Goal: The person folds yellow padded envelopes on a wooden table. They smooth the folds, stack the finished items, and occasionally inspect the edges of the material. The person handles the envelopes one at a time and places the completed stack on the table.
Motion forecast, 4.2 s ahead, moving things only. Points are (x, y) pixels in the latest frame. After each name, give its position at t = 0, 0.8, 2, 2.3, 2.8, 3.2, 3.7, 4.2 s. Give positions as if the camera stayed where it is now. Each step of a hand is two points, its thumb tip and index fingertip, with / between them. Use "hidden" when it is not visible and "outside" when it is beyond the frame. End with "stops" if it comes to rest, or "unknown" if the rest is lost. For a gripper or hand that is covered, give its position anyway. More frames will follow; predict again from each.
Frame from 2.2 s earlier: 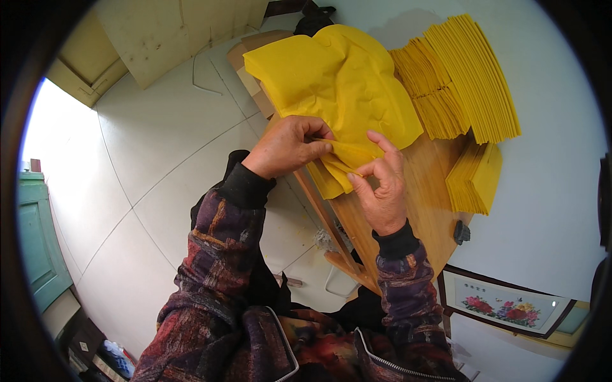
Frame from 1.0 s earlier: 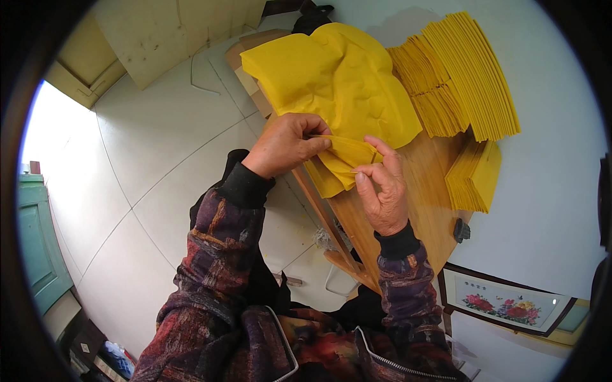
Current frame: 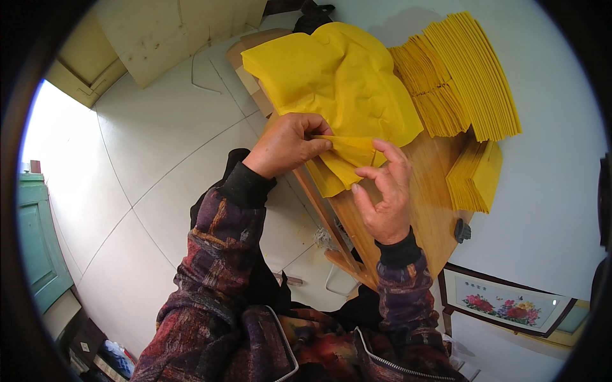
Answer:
right hand: (360, 187)/(363, 176) (369, 153)/(373, 153) (357, 186)/(358, 180) (356, 181)/(357, 180) (356, 182)/(356, 182) (357, 178)/(358, 180) (360, 175)/(361, 179) (362, 185)/(360, 176)

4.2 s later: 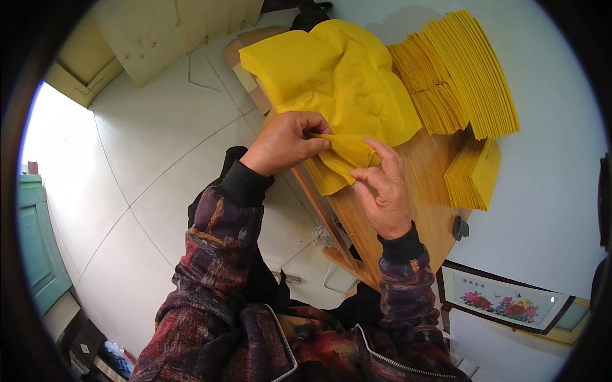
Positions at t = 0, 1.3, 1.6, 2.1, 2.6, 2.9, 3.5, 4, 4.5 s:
thin bunch of yellow paper sheets: (334, 93) (348, 101) (356, 99) (348, 100) (336, 94) stops
left hand: (326, 145)/(325, 142) (310, 139)/(307, 139) (304, 133)/(302, 133) (317, 140)/(316, 138) (324, 143)/(321, 141) (325, 143)/(326, 141) (327, 147)/(325, 142) (327, 145)/(325, 142) (325, 150)/(325, 143)
right hand: (361, 183)/(359, 174) (404, 207)/(410, 199) (448, 234)/(453, 232) (452, 222)/(456, 224) (353, 184)/(350, 174) (351, 180)/(358, 178) (356, 175)/(364, 160) (354, 180)/(360, 174) (354, 179)/(362, 168)

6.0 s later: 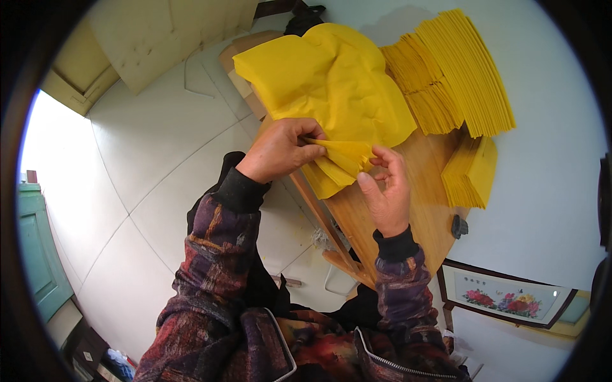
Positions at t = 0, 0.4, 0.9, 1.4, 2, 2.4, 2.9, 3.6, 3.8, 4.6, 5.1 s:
thin bunch of yellow paper sheets: (329, 97) (331, 95) (360, 105) (402, 201) (426, 250) (417, 243) (414, 240) (412, 235) (405, 232) stops
left hand: (319, 152)/(320, 146) (317, 150)/(318, 145) (303, 147)/(310, 92) (285, 135)/(292, 97) (383, 251)/(397, 242) (375, 259)/(385, 243) (377, 254)/(387, 244) (401, 226)/(408, 213) (390, 224)/(400, 203) (382, 204)/(389, 177) (377, 275)/(395, 259)
right hand: (356, 176)/(371, 152) (349, 169)/(357, 154) (369, 174)/(378, 172) (400, 272)/(403, 267) (399, 290)/(401, 286) (402, 290)/(405, 287) (406, 291)/(408, 289) (408, 227)/(410, 222) (397, 229)/(412, 221) (422, 236)/(435, 227) (400, 206)/(416, 187)

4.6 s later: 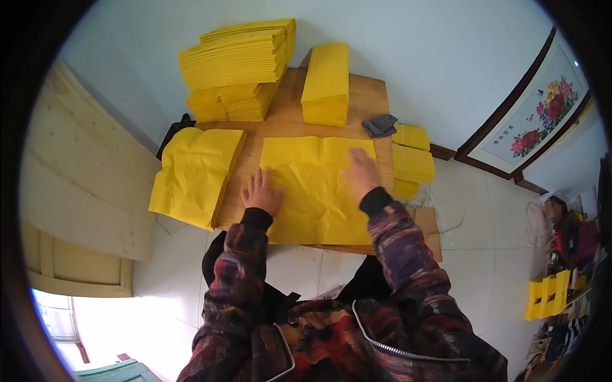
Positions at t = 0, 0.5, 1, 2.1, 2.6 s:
left hand: (285, 190)/(271, 171) (335, 238)/(339, 212) (334, 236)/(334, 212) (289, 169)/(279, 150) (316, 191)/(309, 168)
right hand: (343, 173)/(351, 154) (308, 174)/(308, 150) (306, 163)/(310, 141) (338, 183)/(352, 160) (337, 179)/(351, 157)

